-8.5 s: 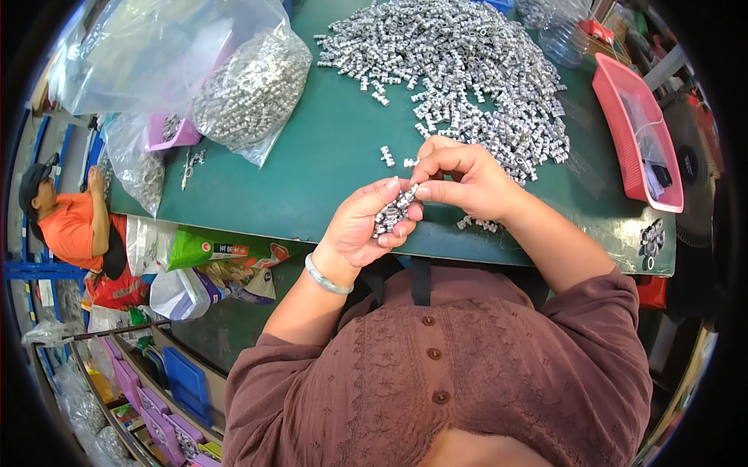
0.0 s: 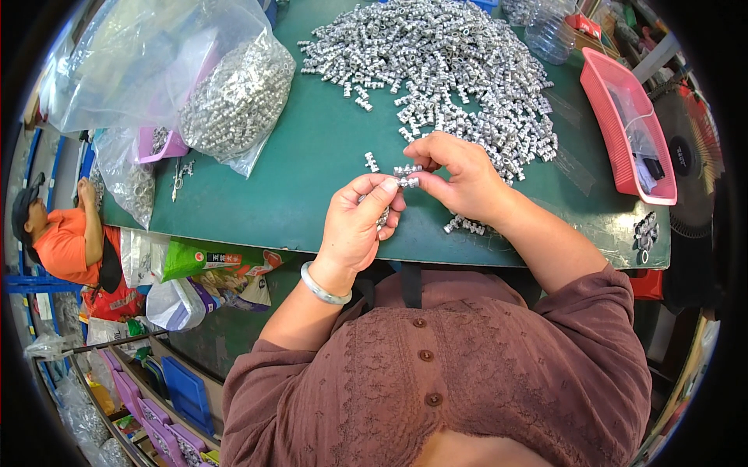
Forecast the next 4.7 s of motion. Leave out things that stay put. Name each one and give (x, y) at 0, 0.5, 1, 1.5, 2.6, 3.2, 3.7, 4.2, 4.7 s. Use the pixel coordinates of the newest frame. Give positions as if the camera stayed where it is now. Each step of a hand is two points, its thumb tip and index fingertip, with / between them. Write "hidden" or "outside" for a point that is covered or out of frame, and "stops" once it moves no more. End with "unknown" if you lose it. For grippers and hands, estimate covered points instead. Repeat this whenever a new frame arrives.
handful of small silver metal parts: (383, 217) (375, 212) (366, 204) (356, 176) (379, 212) (362, 203) (370, 201) (381, 200) (330, 205)
small silver metal fitting: (408, 182) (399, 173) (389, 163) (376, 135) hidden hidden hidden hidden hidden
small silver metal fitting: (407, 170) (409, 162) (410, 160) (410, 155) hidden (395, 103) (397, 157) (405, 160) hidden
left hand: (387, 181)/(397, 185) (379, 178)/(388, 174) (372, 168)/(378, 164) (357, 138)/(365, 141) (385, 177)/(394, 184) (359, 161)/(377, 151) (378, 162)/(387, 151) (385, 159)/(393, 158) (314, 185)/(327, 176)
right hand: (419, 175)/(412, 154) (417, 171)/(416, 148) (418, 169)/(415, 147) (419, 166)/(415, 150) (421, 19)/(430, 28) (407, 106)/(395, 79) (413, 155)/(403, 156) (420, 145)/(413, 159) (384, 181)/(389, 164)

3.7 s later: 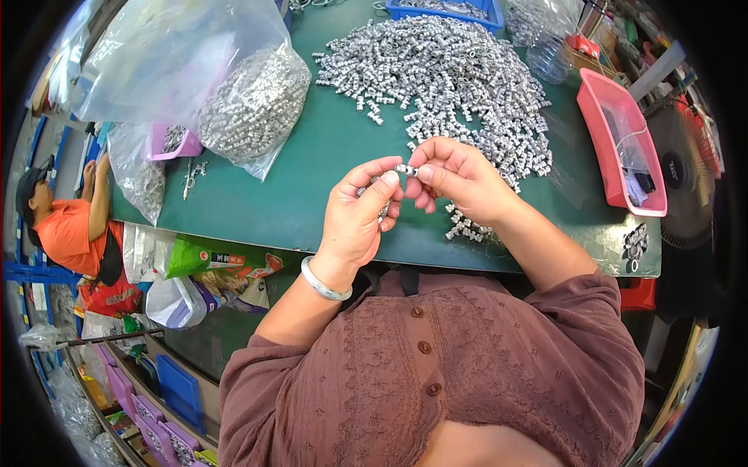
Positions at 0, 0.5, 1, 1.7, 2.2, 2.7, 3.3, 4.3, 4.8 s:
handful of small silver metal parts: (381, 208) (390, 207) (342, 211) (374, 222) (385, 222) (387, 213) (386, 220) (387, 210) (384, 206)
small silver metal fitting: (381, 172) (381, 172) (381, 172) (387, 186) (402, 185) (393, 185) hidden hidden hidden
small silver metal fitting: hidden hidden hidden hidden hidden (416, 150) (412, 155) (397, 182) hidden
left hand: (390, 173)/(397, 163) (395, 171)/(402, 170) (328, 191)/(340, 184) (372, 189)/(380, 185) (386, 190)/(396, 181) (381, 180)/(393, 182) (389, 190)/(394, 184) (383, 176)/(392, 177) (375, 179)/(389, 176)
right hand: (421, 168)/(413, 168) (428, 159)/(420, 172) (391, 190)/(396, 175) (403, 188)/(402, 182) (419, 193)/(417, 183) (440, 167)/(439, 158) (423, 159)/(426, 151) (445, 164)/(444, 152) (433, 170)/(430, 163)

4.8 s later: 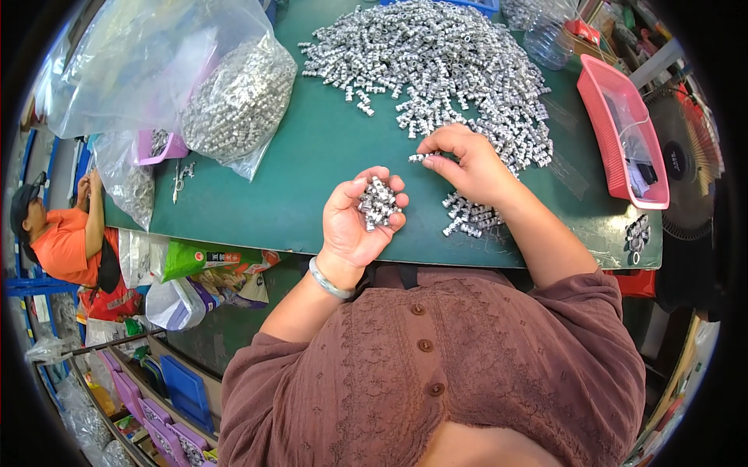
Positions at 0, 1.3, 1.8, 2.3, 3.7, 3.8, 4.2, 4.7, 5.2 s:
handful of small silver metal parts: (376, 203) (385, 206) (387, 212) (384, 213) (383, 205) (384, 206) (387, 214) (395, 212) (388, 202)
small silver metal fitting: hidden hidden hidden hidden (441, 165) (442, 165) (436, 164) (410, 174) (394, 173)
left hand: (366, 175)/(381, 171) (376, 176)/(389, 180) (381, 184)/(390, 181) (382, 186)/(388, 178) (376, 172)/(388, 170) (377, 174)/(388, 171) (391, 184)/(392, 178) (400, 182)/(403, 171) (381, 168)/(392, 173)
right hand: (428, 163)/(425, 155) (442, 156)/(441, 137) (428, 144)/(435, 135) (432, 146)/(433, 143) (448, 169)/(445, 157) (447, 169)/(445, 157) (449, 163)/(443, 156) (428, 177)/(429, 170) (449, 184)/(450, 172)

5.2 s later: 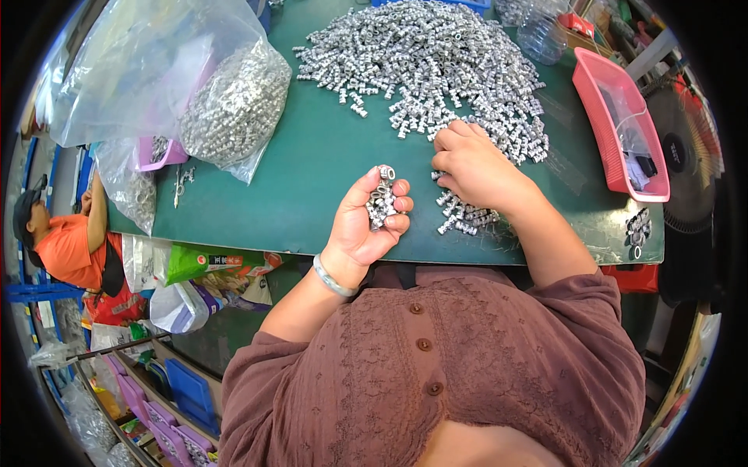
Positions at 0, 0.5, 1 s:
handful of small silver metal parts: (381, 202) (226, 154) hidden
left hand: (373, 169)/(384, 173) (203, 115)/(216, 112) unknown

